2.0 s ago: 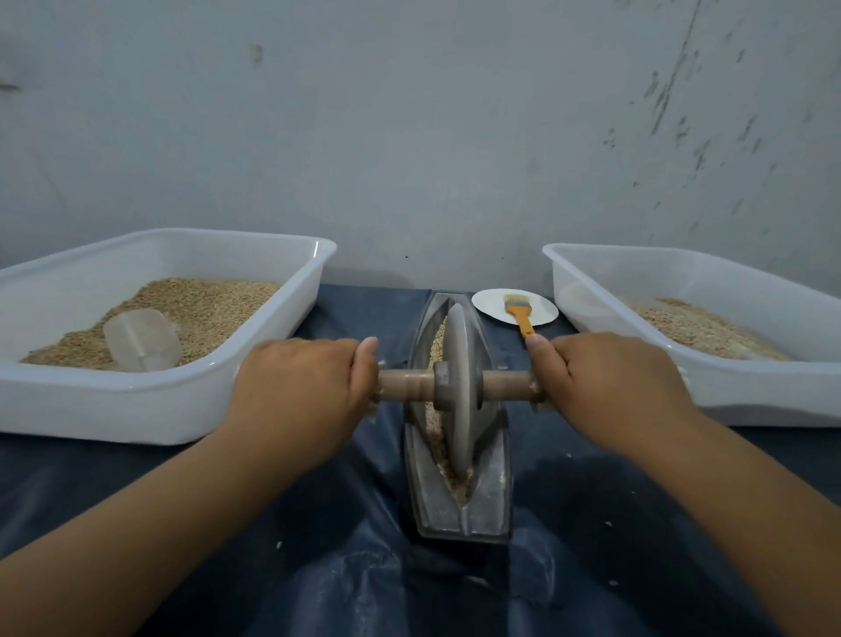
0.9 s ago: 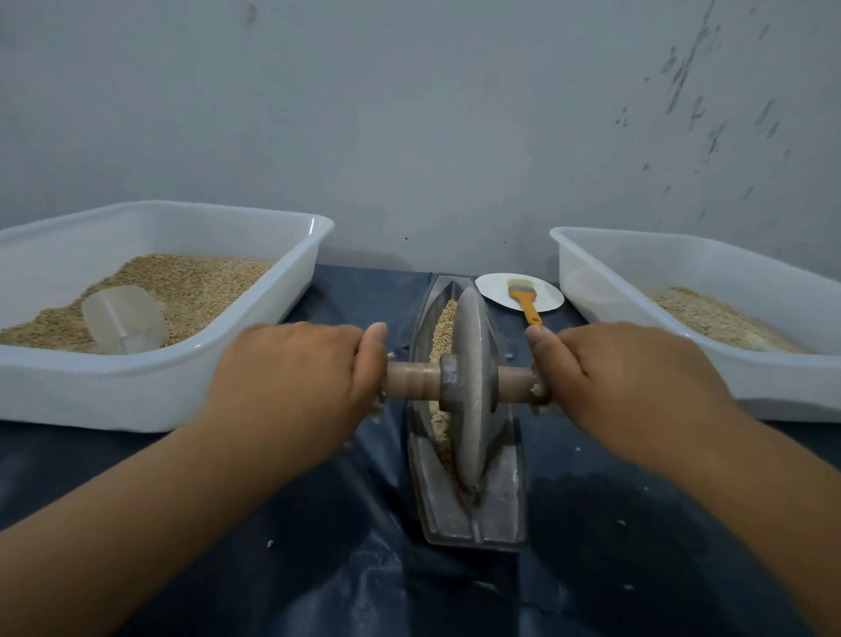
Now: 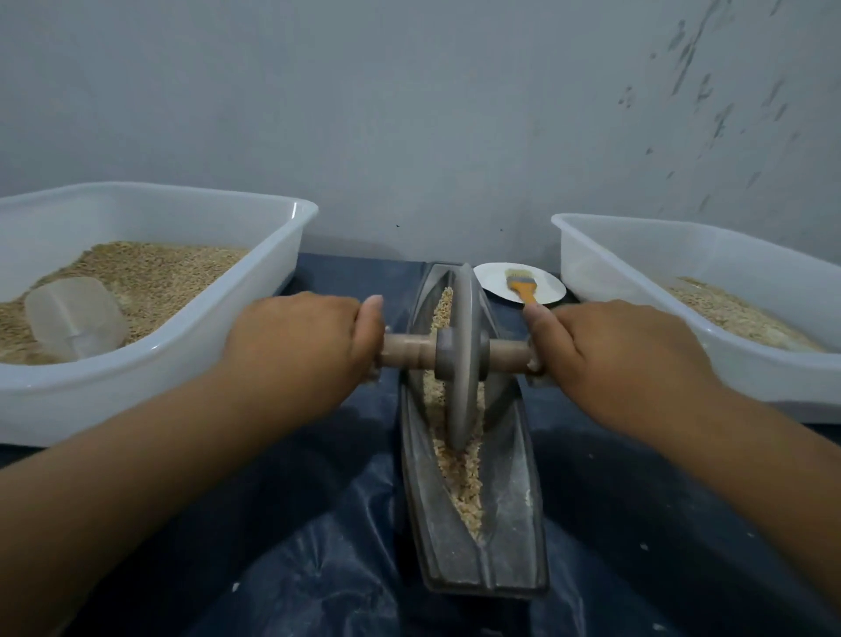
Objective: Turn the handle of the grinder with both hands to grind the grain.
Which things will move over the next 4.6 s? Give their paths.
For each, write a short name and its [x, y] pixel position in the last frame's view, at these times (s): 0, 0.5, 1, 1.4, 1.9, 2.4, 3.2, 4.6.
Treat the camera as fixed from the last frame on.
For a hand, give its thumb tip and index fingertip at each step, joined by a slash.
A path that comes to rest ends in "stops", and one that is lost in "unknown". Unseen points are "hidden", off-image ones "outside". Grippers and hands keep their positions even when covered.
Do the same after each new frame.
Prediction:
metal grinding wheel with axle handles: [465, 355] [456, 323] [463, 359] [462, 345] [468, 353] [465, 313] [464, 342] [486, 395]
left hand: [377, 320]/[359, 328] [368, 294]/[361, 278] [360, 312]/[330, 358] [357, 310]/[352, 303] [365, 331]/[357, 308] [360, 272]/[359, 250] [347, 320]/[347, 279] [402, 321]/[345, 390]
right hand: [533, 303]/[554, 359] [520, 269]/[545, 321] [534, 303]/[564, 364] [531, 293]/[553, 345] [545, 307]/[572, 367] [544, 273]/[549, 317] [564, 296]/[577, 353] [548, 340]/[589, 415]

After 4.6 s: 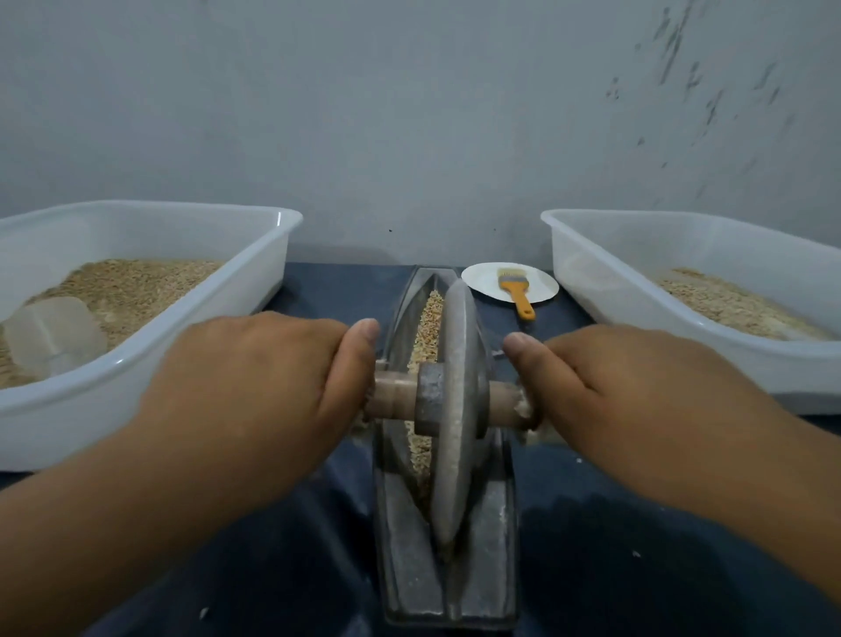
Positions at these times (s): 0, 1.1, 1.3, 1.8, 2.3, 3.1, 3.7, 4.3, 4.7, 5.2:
metal grinding wheel with axle handles: [456, 401] [448, 335] [451, 325] [438, 349] [451, 384] [455, 390] [466, 393] [441, 374] [453, 347] [466, 405]
left hand: [365, 327]/[311, 402] [373, 305]/[376, 266] [367, 294]/[378, 250] [360, 304]/[344, 325] [364, 322]/[323, 379] [365, 322]/[328, 380] [371, 319]/[333, 376] [357, 321]/[337, 373] [388, 282]/[357, 326] [361, 328]/[315, 392]
right hand: [515, 341]/[568, 417] [506, 283]/[526, 345] [506, 275]/[514, 326] [499, 284]/[514, 333] [521, 322]/[548, 389] [530, 345]/[551, 406] [541, 359]/[564, 418] [510, 318]/[532, 367] [509, 302]/[526, 357] [548, 367]/[574, 433]

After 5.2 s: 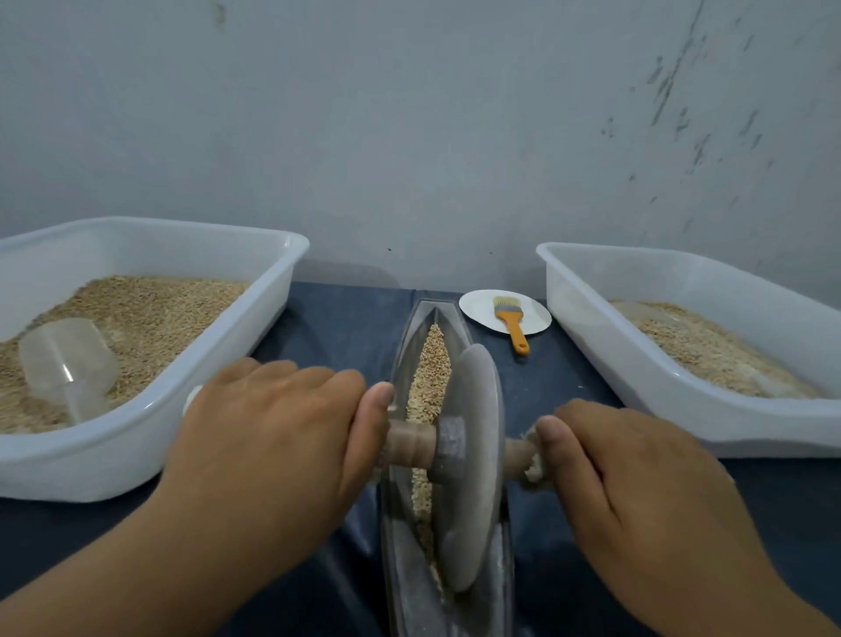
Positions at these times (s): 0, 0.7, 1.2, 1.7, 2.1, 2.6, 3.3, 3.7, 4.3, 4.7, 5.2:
metal grinding wheel with axle handles: [470, 456] [446, 366] [450, 415] [449, 372] [457, 427] [445, 345] [444, 350] [454, 441] [450, 396] [448, 389] [449, 430]
left hand: [379, 384]/[333, 438] [379, 338]/[368, 322] [361, 362]/[334, 404] [361, 359]/[367, 309] [352, 367]/[325, 413] [361, 334]/[362, 300] [353, 333]/[357, 292] [334, 370]/[294, 430] [347, 376]/[342, 338] [339, 362]/[339, 333] [343, 366]/[303, 413]
right hand: [546, 426]/[565, 481] [497, 323]/[518, 375] [509, 361]/[547, 424] [498, 328]/[524, 383] [514, 379]/[557, 440] [503, 310]/[520, 354] [516, 313]/[529, 358] [551, 392]/[586, 455] [526, 349]/[549, 408] [531, 344]/[541, 397] [528, 375]/[565, 436]

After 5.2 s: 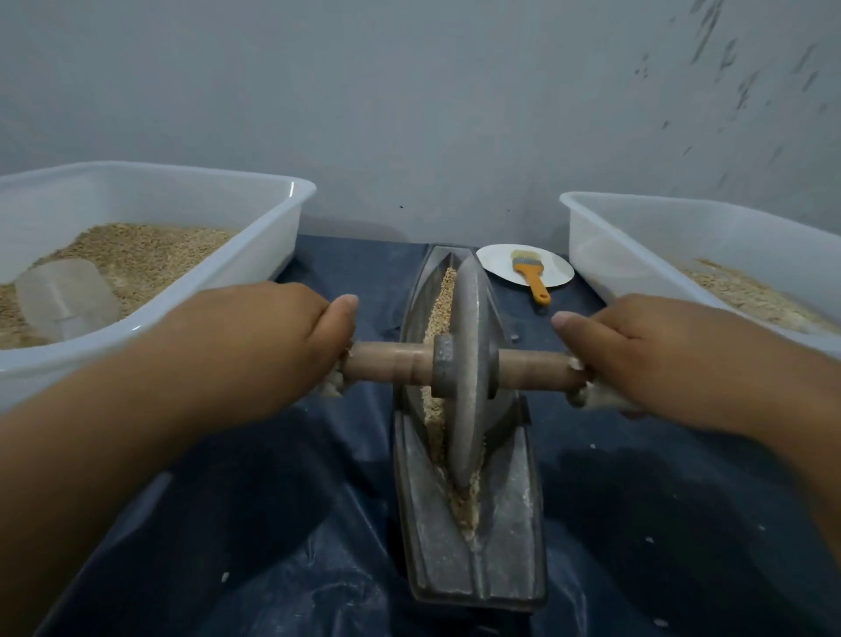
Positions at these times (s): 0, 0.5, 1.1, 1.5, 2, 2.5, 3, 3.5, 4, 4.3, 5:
metal grinding wheel with axle handles: [468, 368] [478, 376] [473, 356] [464, 323] [469, 353] [476, 370] [479, 361] [468, 350] [468, 334] [477, 358] [465, 330]
left hand: [351, 297]/[309, 348] [350, 291]/[313, 358] [358, 277]/[332, 337] [355, 276]/[341, 291] [349, 290]/[326, 324] [347, 290]/[311, 356] [348, 280]/[309, 340] [373, 285]/[340, 339] [391, 273]/[355, 324] [387, 282]/[345, 342] [385, 273]/[350, 323]
right hand: [558, 307]/[594, 377] [560, 317]/[592, 403] [551, 302]/[586, 372] [555, 269]/[561, 324] [557, 289]/[588, 368] [564, 304]/[596, 385] [562, 301]/[583, 378] [528, 284]/[562, 355] [517, 275]/[546, 341] [527, 290]/[570, 369] [519, 276]/[544, 335]

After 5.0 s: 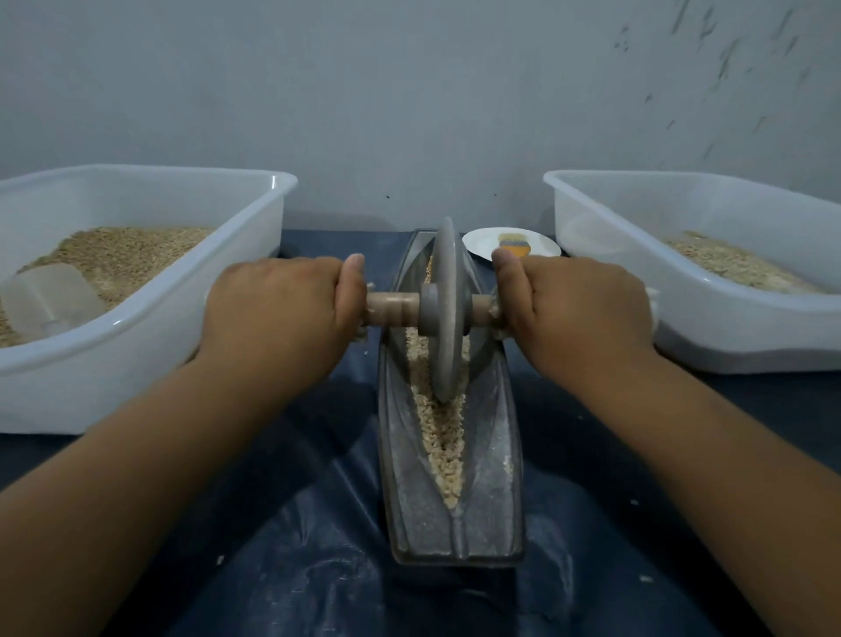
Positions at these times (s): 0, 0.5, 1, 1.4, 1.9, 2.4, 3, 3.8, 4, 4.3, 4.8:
metal grinding wheel with axle handles: [447, 310] [450, 321] [458, 333] [454, 345] [445, 318] [469, 360] [446, 304] [447, 312] [459, 356] [433, 267] [456, 353]
left hand: [363, 257]/[334, 309] [351, 258]/[327, 322] [339, 260]/[313, 325] [327, 272]/[300, 333] [330, 267]/[308, 314] [291, 265]/[255, 355] [328, 296]/[347, 228] [339, 304]/[327, 248] [305, 279]/[278, 350] [329, 253]/[331, 202] [299, 287]/[277, 355]
right hand: [497, 253]/[526, 311] [510, 255]/[544, 325] [522, 265]/[560, 341] [524, 281]/[566, 353] [518, 250]/[545, 322] [573, 273]/[592, 372] [520, 240]/[536, 306] [518, 249]/[546, 312] [557, 289]/[587, 365] [504, 209]/[531, 259] [565, 291]/[570, 355]

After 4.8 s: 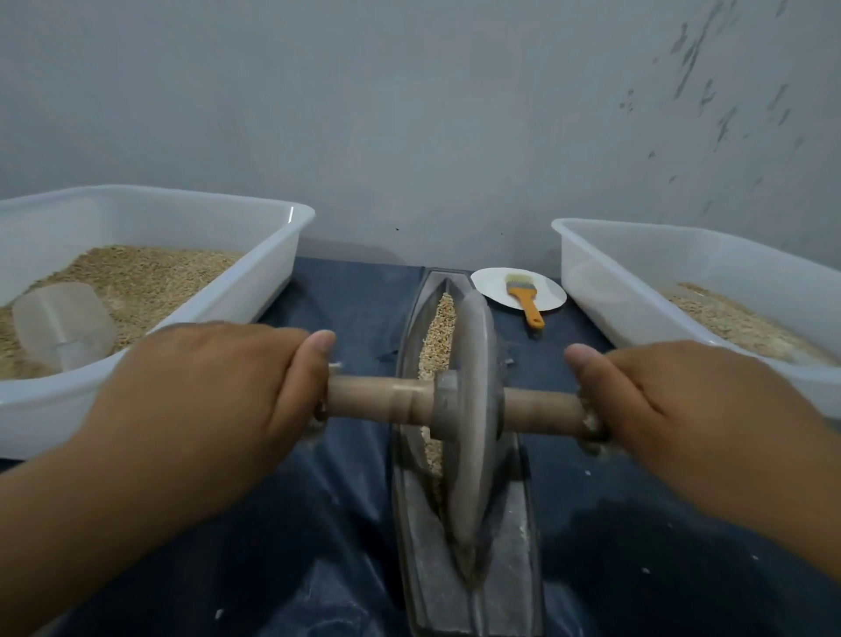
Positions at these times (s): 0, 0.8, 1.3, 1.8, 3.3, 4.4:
metal grinding wheel with axle handles: [472, 407] [468, 409] [464, 328] [460, 350] [468, 397] [463, 392]
left hand: [321, 332]/[292, 398] [344, 337]/[313, 406] [400, 284]/[377, 292] [400, 312]/[374, 311] [383, 332]/[341, 387] [386, 328]/[349, 389]
right hand: [583, 355]/[582, 413] [571, 342]/[600, 422] [515, 282]/[525, 336] [517, 298]/[541, 357] [541, 341]/[573, 414] [529, 325]/[562, 393]

